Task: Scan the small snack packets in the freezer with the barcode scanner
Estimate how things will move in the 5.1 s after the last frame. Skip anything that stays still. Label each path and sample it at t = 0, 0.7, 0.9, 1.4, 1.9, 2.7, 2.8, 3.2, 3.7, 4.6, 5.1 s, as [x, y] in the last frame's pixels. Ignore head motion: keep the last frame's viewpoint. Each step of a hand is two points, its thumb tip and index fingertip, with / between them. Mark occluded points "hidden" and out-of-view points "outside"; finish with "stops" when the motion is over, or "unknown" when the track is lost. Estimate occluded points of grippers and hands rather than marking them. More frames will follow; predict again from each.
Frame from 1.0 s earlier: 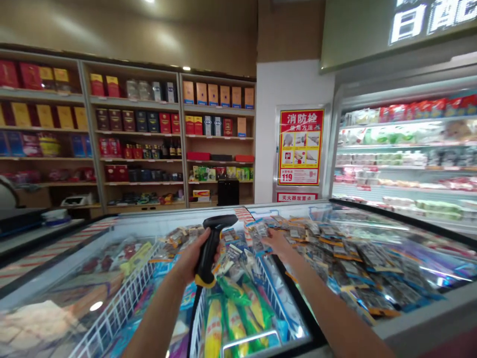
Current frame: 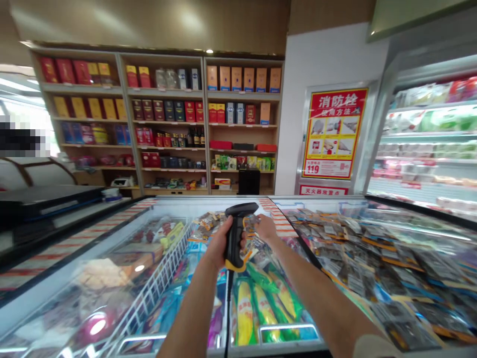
black and yellow barcode scanner: [237, 233] [244, 239] [251, 242] [254, 241] [264, 225] [264, 235] [265, 235] [265, 235] [265, 236] [258, 234] [196, 223]
small blue-edged snack packet: [252, 225] [308, 228] [313, 239] [314, 229] [315, 221] [311, 222] stops
left hand: [233, 218]/[246, 226] [239, 224]/[252, 234] [246, 225]/[259, 235] [253, 226]/[263, 237] [267, 211]/[273, 221] [268, 220]/[273, 233] [269, 221]/[275, 233] [269, 221]/[276, 232] [268, 221]/[274, 232] [264, 220]/[269, 232] [197, 206]/[222, 215]
right hand: [260, 222]/[260, 221] [311, 229]/[314, 225] [312, 230]/[312, 231] unknown

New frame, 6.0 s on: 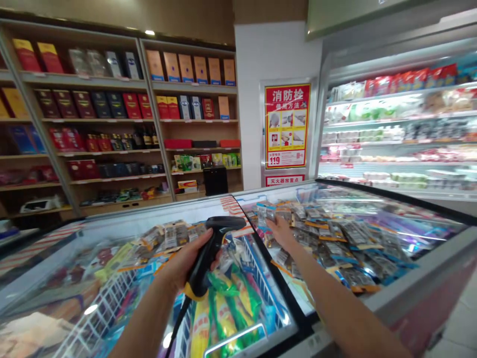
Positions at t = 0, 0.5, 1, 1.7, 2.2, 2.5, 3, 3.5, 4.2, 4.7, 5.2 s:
black and yellow barcode scanner: [209, 251] [206, 253] [204, 256] [205, 258] [204, 256] [199, 259] [199, 260] [187, 257] [211, 270] [163, 254] [136, 276]
small blue-edged snack packet: [266, 217] [264, 220] [265, 222] [258, 225] [258, 224] [257, 227] [257, 234] [243, 243] hidden hidden hidden
small orange-edged snack packet: hidden hidden hidden hidden hidden hidden hidden hidden [265, 231] [250, 232] [200, 230]
left hand: [211, 233]/[221, 243] [211, 237]/[219, 247] [209, 238]/[217, 247] [209, 239]/[219, 249] [208, 239]/[218, 249] [206, 242]/[213, 252] [207, 245]/[210, 258] [195, 241]/[200, 255] [222, 258]/[222, 276] [171, 236]/[173, 248] [151, 253]/[154, 268]
right hand: [267, 219]/[264, 217] [266, 223]/[262, 221] [266, 223]/[264, 222] [260, 228]/[257, 223] [259, 230]/[256, 224] [261, 230]/[257, 224] [262, 236]/[256, 233] [253, 244]/[247, 235] [266, 218]/[265, 217] [258, 219]/[255, 219] [203, 233]/[202, 233]

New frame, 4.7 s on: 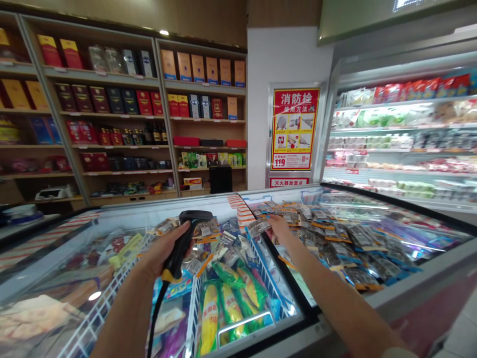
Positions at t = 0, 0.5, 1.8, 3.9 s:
black and yellow barcode scanner: [183, 241] [162, 258] [209, 239] hidden
small orange-edged snack packet: [258, 229] [210, 223] hidden hidden
left hand: [190, 225]/[192, 236] [174, 239]/[176, 252] [213, 224]/[218, 234] unknown
right hand: [265, 217]/[263, 216] [213, 226]/[212, 227] [280, 220]/[280, 217] [218, 231]/[223, 231]

